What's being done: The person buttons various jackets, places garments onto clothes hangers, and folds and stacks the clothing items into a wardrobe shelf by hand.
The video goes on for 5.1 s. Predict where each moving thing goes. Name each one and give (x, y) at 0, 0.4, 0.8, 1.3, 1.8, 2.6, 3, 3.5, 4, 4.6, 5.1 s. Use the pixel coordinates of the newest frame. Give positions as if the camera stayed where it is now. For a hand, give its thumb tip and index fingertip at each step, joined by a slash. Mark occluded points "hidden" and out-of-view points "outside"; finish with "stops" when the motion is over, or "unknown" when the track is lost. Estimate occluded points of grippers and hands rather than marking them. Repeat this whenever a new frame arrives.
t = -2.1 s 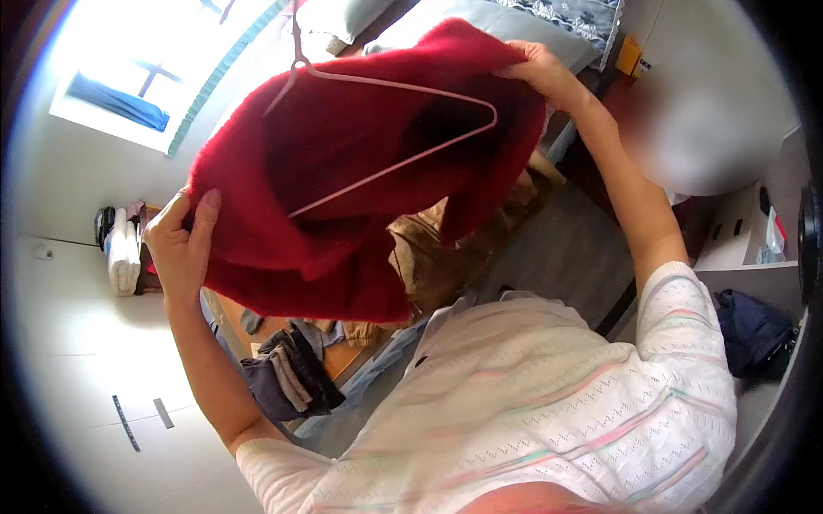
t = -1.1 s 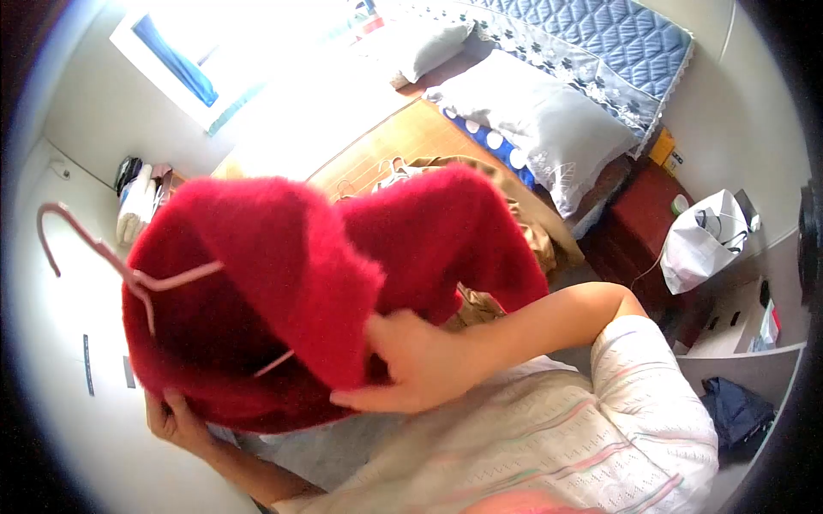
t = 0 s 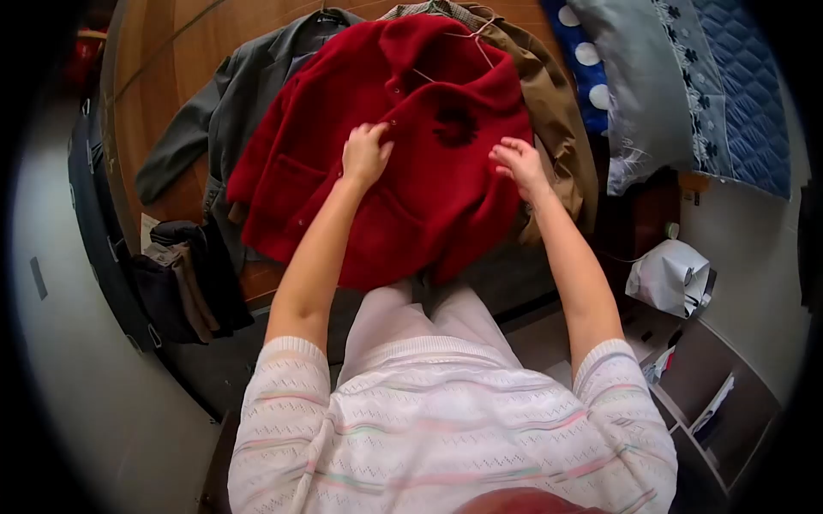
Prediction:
red fleece jacket: (386, 154) (387, 141) (390, 140) (397, 133) (396, 142) (409, 153) (405, 150) (408, 155) (405, 151) (405, 154) (412, 153)
left hand: (389, 143)/(387, 128) (403, 131)/(397, 122) (391, 99)/(374, 94) (446, 102)/(443, 96) (418, 152)/(415, 150) (415, 95)/(410, 86) (411, 93)/(410, 87) (418, 99)/(416, 94) (411, 96)/(410, 93) (414, 100)/(417, 94) (417, 95)/(416, 93)
right hand: (499, 147)/(501, 140) (466, 105)/(464, 93) (458, 106)/(456, 99) (463, 105)/(460, 99) (448, 94)/(447, 90) (448, 104)/(451, 103) (434, 95)/(435, 97) (425, 92)/(427, 95) (425, 88)/(426, 87) (424, 90)/(422, 87) (424, 90)/(417, 82)

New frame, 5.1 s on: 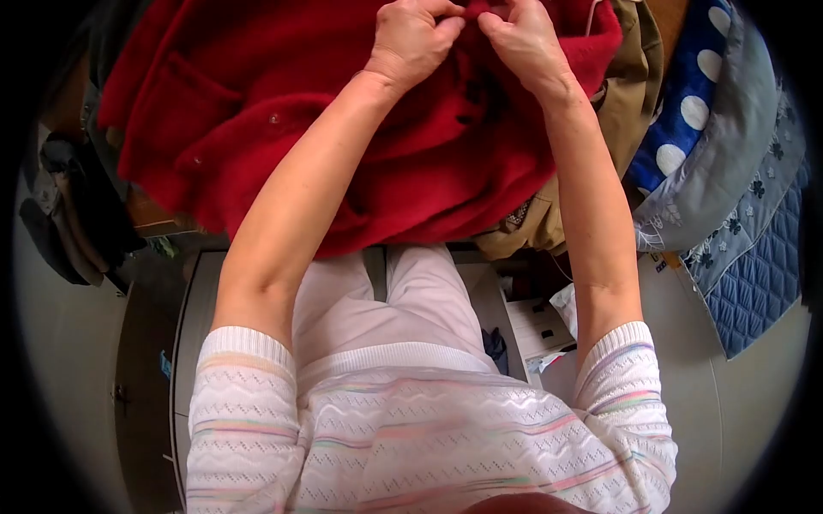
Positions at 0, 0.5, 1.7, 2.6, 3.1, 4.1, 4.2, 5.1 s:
red fleece jacket: (396, 109) (388, 104) (391, 111) (370, 133) (339, 137) (313, 152) (314, 151) (303, 149)
left hand: (460, 15)/(460, 8) outside/(455, 1) (387, 105)/(382, 93) (363, 105)/(371, 76) (337, 79)/(344, 64) (335, 88)/(339, 75) (339, 90)/(343, 78) (276, 201)/(266, 182)
right hand: (477, 11)/outside (485, 11)/outside (509, 14)/outside (409, 117)/(395, 95) (392, 126)/(406, 116) (368, 87)/(369, 97) (369, 85)/(370, 95) (391, 103)/(411, 79)

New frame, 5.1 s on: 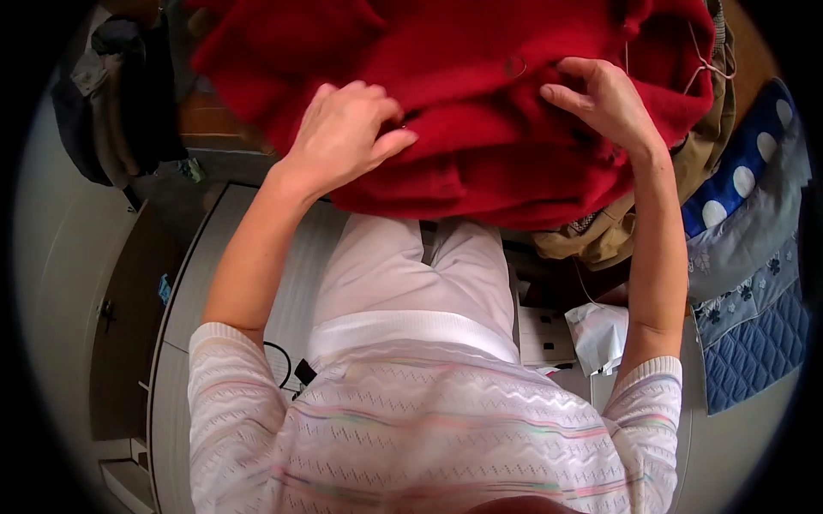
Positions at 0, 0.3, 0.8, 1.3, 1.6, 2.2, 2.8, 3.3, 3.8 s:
red fleece jacket: (450, 96) (444, 98) (475, 69) (499, 82) (516, 83) (513, 85) (508, 83) (508, 88) (505, 75)
left hand: (403, 137)/(395, 115) (358, 164)/(354, 142) (328, 145)/(326, 146) (548, 47)/(541, 33) (609, 31)/(600, 14) (607, 40)/(602, 28) (599, 38)/(597, 30) (590, 40)/(593, 33) (606, 36)/(604, 31)
right hand: (548, 89)/(562, 76) (578, 91)/(586, 70) (692, 74)/(696, 67) (613, 88)/(623, 73) (631, 75)/(621, 73) (627, 54)/(615, 50) (617, 48)/(607, 43) (605, 42)/(597, 42) (693, 88)/(683, 82)

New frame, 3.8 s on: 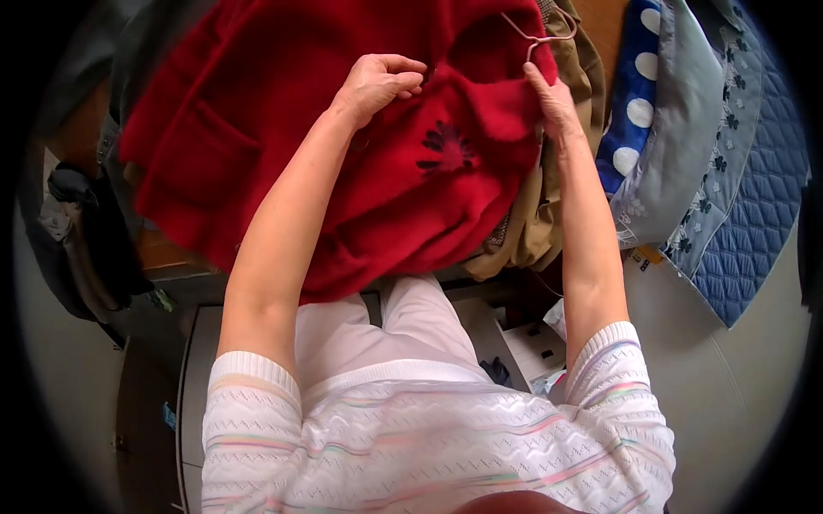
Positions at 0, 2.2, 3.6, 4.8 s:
red fleece jacket: (363, 148) (516, 494) (499, 492) (474, 434)
pink wire hanger: (531, 44) hidden (550, 513) (479, 460)
left hand: (421, 75)/(423, 69) (591, 481)/(586, 477) (484, 406)/(492, 401) (448, 298)/(448, 290)
right hand: (529, 65)/(526, 64) outside outside (470, 450)/(471, 446)

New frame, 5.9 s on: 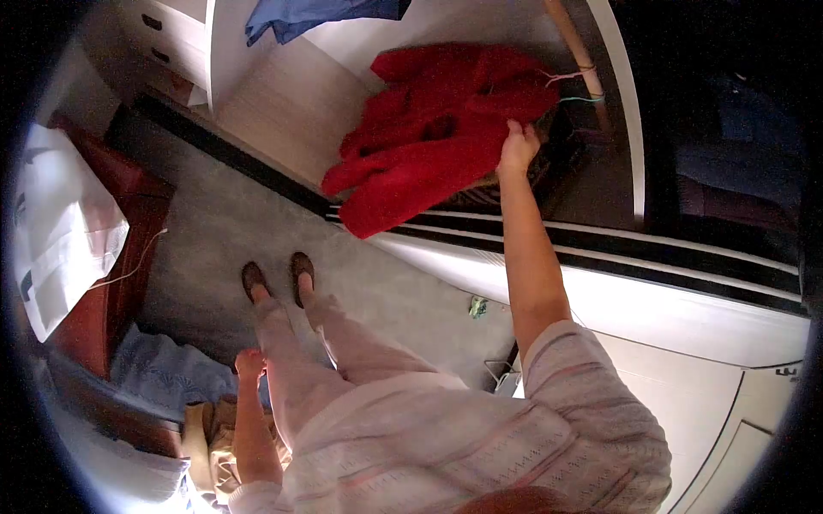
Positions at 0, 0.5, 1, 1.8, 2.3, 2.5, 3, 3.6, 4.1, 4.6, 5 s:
red fleece jacket: (437, 131) (430, 113) (416, 120) (415, 123) (415, 126) (416, 126) (423, 120) (371, 138) (356, 142) (344, 146) (340, 142)
pink wire hanger: (557, 78) (536, 68) stops
left hand: (262, 355)/(264, 354) (255, 349)/(256, 351) (254, 350)/(257, 349) (400, 180)/(391, 153) (353, 229)/(352, 218) (340, 208)/(341, 199) (358, 153)/(348, 142) (264, 206)/(268, 199) (249, 199)/(245, 196) (262, 192)/(259, 187) (264, 185)/(258, 172)
right hand: (508, 119)/(518, 118) (504, 104)/(525, 113) (480, 64)/(490, 43) (368, 140)/(361, 132) (404, 178)/(392, 173) (411, 187)/(395, 186) (385, 161)/(382, 165) (353, 178)/(348, 184) (272, 184)/(271, 189) (283, 169)/(281, 174) (291, 163)/(287, 166)

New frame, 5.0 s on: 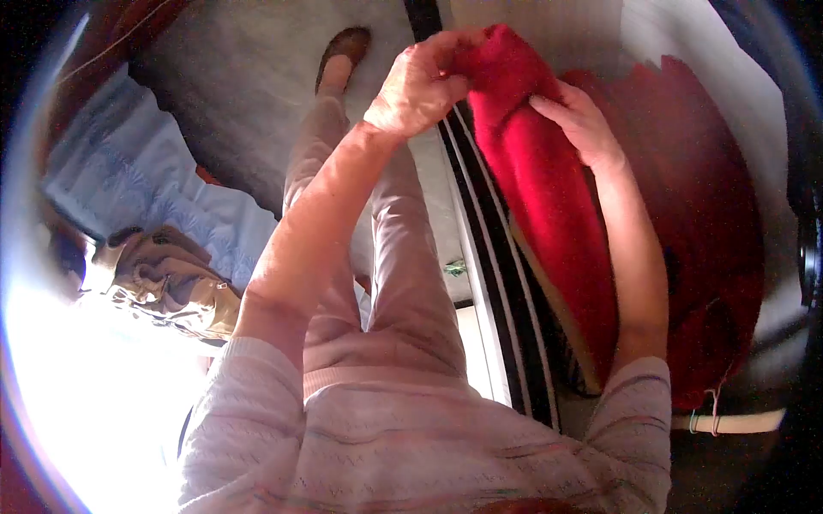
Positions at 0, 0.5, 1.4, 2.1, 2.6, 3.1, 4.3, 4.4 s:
red fleece jacket: (624, 216) (618, 218) (598, 199) (611, 214) (615, 207) (613, 208) (628, 217) (619, 215)
left hand: (468, 80)/(481, 46) (489, 114)/(496, 108) (461, 63)/(462, 43) (458, 76)/(461, 67) (458, 68)/(473, 65) (535, 176)/(544, 162) (538, 174)/(539, 174) (535, 158)/(538, 159)
right hand: (535, 99)/(520, 86) (532, 102)/(518, 66) (473, 42)/(466, 7) (505, 105)/(493, 103) (534, 94)/(527, 96) (538, 72)/(540, 75) (551, 89)/(574, 84) (537, 86)/(569, 77)

